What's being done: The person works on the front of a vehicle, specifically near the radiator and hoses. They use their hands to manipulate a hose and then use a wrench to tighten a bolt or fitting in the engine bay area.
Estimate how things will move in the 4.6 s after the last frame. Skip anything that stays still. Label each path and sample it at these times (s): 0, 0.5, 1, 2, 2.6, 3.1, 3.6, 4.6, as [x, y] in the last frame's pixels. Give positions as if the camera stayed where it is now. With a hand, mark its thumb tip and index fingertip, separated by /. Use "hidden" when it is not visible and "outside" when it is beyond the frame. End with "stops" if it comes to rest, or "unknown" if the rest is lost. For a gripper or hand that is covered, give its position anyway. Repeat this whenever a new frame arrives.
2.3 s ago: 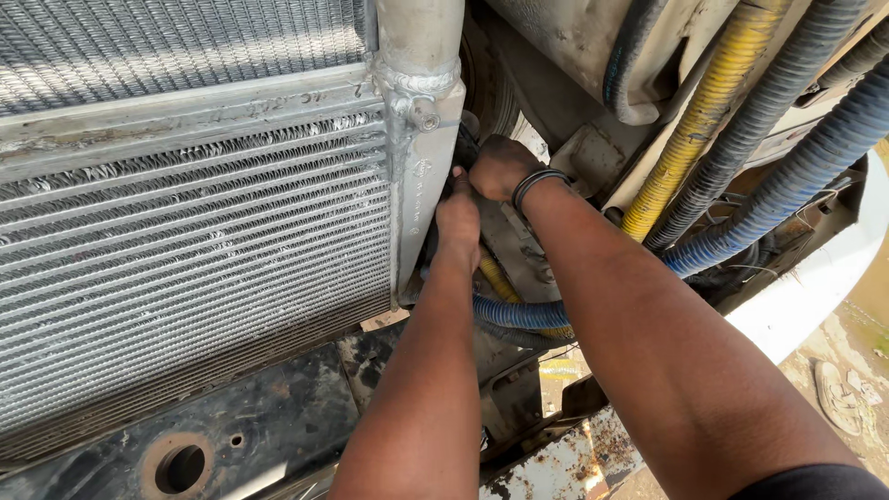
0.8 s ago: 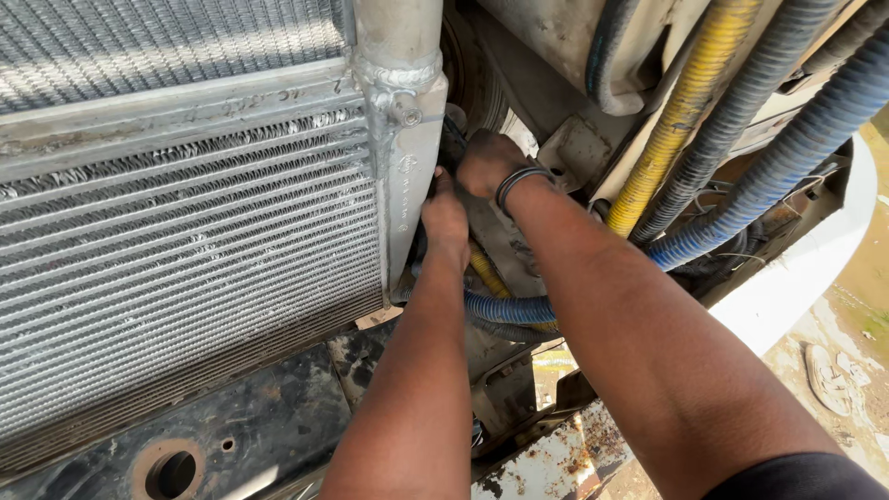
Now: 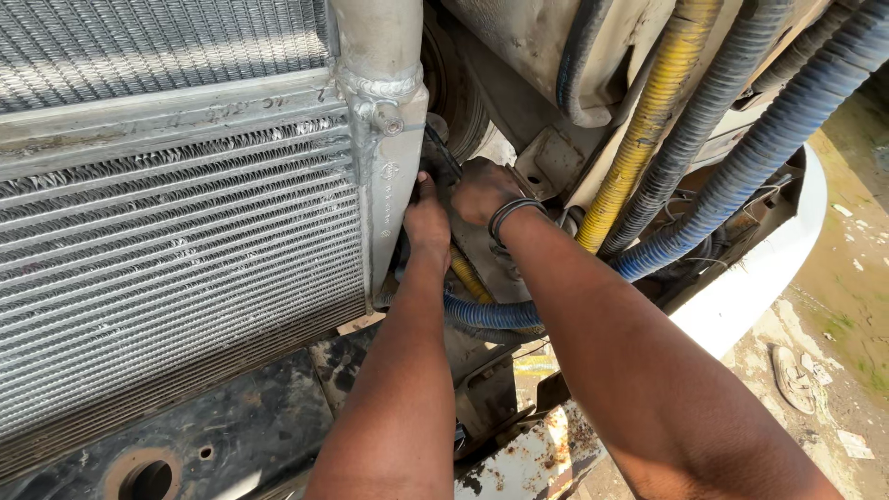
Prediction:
left hand: [423, 172]/[412, 179] [422, 170]/[418, 181] [426, 173]/[423, 187] [430, 172]/[426, 188] [432, 174]/[418, 179] [441, 196]/[430, 183] [441, 205]/[437, 202] [446, 193]/[432, 184]
right hand: [458, 191]/[475, 195] [469, 209]/[483, 206] [465, 205]/[476, 204] [460, 199]/[475, 202] [449, 184]/[467, 198] [449, 189]/[465, 196] [459, 188]/[470, 195] [445, 180]/[468, 188]

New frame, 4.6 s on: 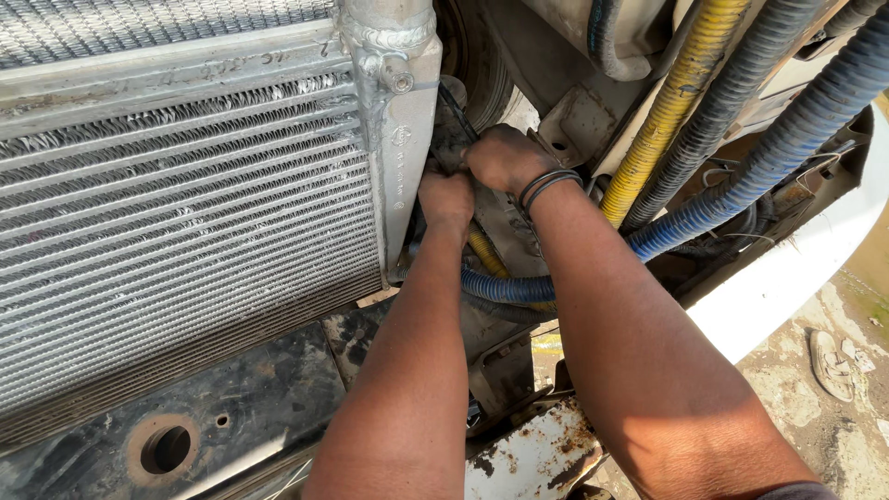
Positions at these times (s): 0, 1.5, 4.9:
left hand: [464, 164]/[450, 156] [457, 164]/[452, 171] outside

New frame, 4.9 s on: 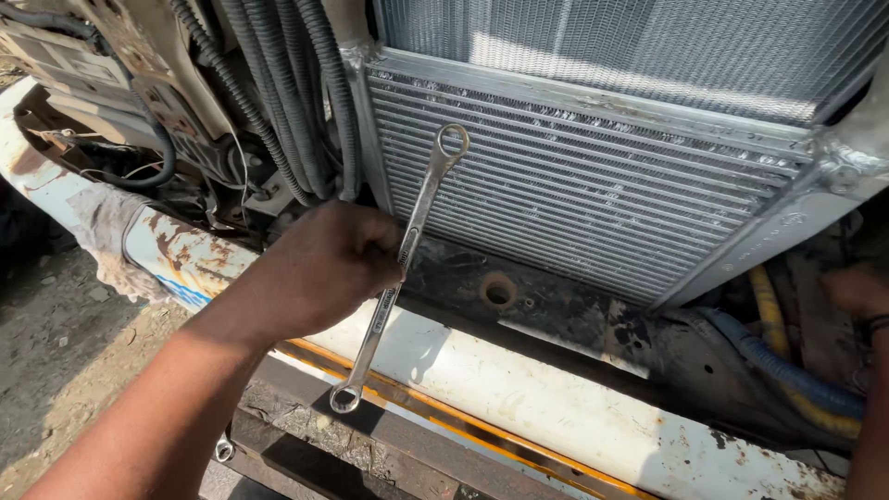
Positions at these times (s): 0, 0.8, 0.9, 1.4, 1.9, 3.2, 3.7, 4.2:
silver double-ended ring wrench: [403, 261] [712, 319] [707, 334] [702, 289] [738, 308] [749, 315] [726, 322] [748, 351]
left hand: [406, 270]/[387, 272] [757, 315]/[755, 321] [737, 338]/[743, 337] [718, 310]/[719, 306] [757, 308]/[761, 312] [763, 310]/[765, 319] [747, 338]/[742, 324] [762, 351]/[760, 356]

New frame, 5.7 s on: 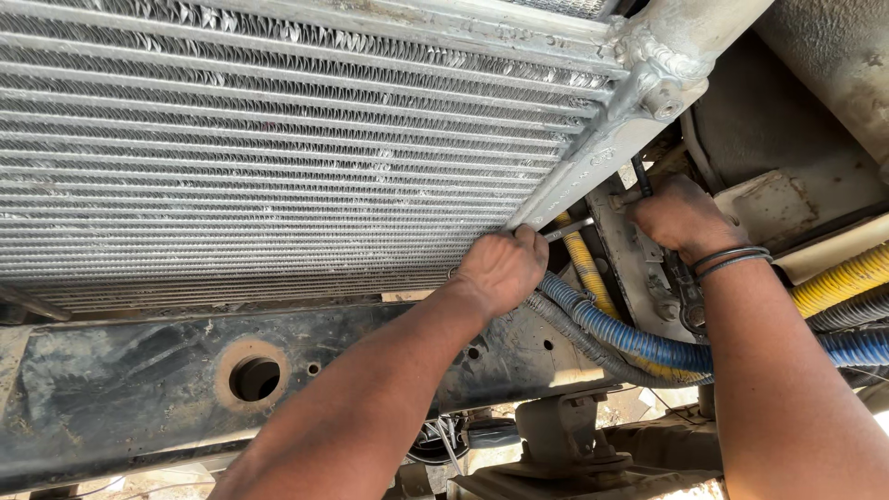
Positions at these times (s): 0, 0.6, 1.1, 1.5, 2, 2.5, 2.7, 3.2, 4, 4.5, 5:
silver double-ended ring wrench: [525, 244] [533, 264] [555, 278] [571, 283] [551, 285] [523, 244] [529, 260] [557, 278] [520, 239] [524, 262] [564, 287]
left hand: [509, 259]/[526, 229] [524, 271]/[533, 253] [569, 292]/[560, 274] [600, 310]/[573, 283] [560, 293]/[560, 286] [514, 247]/[520, 230] [526, 259]/[530, 249] [562, 286]/[561, 288] [507, 250]/[516, 225] [511, 266]/[524, 244] [577, 305]/[566, 287]

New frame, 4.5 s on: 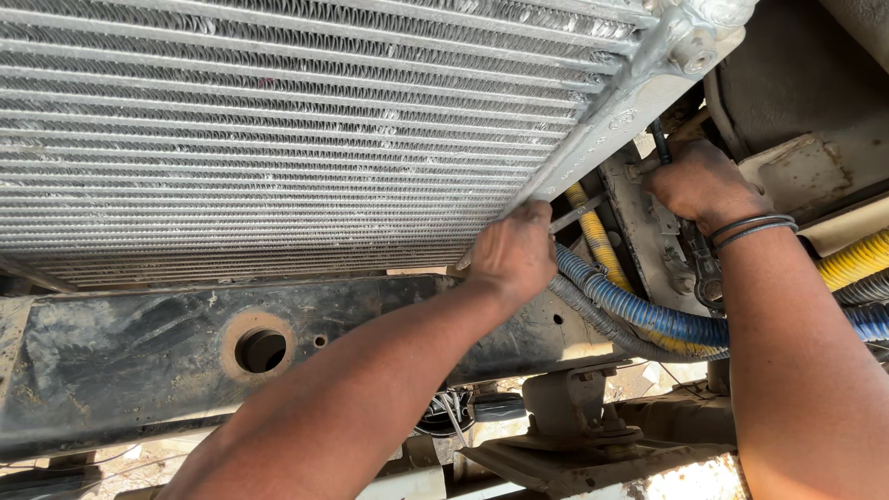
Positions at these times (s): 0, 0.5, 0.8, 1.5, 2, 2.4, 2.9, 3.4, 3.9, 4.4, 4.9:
silver double-ended ring wrench: [533, 236] [574, 261] [569, 250] [527, 214] [549, 249] [568, 253] [527, 221] [536, 236] [527, 221] [565, 258] [557, 246]
left hand: [520, 240]/[533, 218] [588, 280]/[576, 261] [575, 264]/[569, 263] [519, 221]/[524, 207] [551, 269]/[549, 241] [567, 269]/[561, 270] [520, 234]/[523, 203] [541, 249]/[532, 231] [534, 218]/[520, 199] [586, 272]/[563, 251] [555, 270]/[551, 258]

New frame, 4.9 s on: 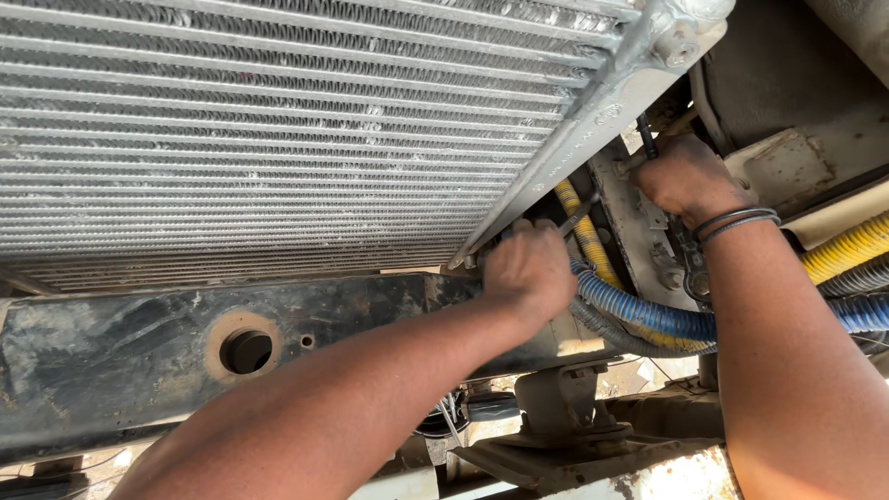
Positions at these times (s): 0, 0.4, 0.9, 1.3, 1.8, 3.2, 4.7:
silver double-ended ring wrench: [547, 243] [508, 210] [486, 220] [483, 213] [504, 236] [513, 243] [505, 228]
left hand: [545, 267]/[541, 256] [501, 222]/[504, 194] [496, 230]/[479, 223] [483, 220]/[471, 222] [514, 245]/[501, 250] [515, 249]/[508, 259] [492, 234]/[497, 226]
right hand: [638, 177]/[653, 166] [638, 176]/[650, 178] [606, 175]/[607, 177] [604, 178]/[606, 186] [607, 175]/[614, 181] [616, 181]/[622, 186] [625, 186]/[625, 183]

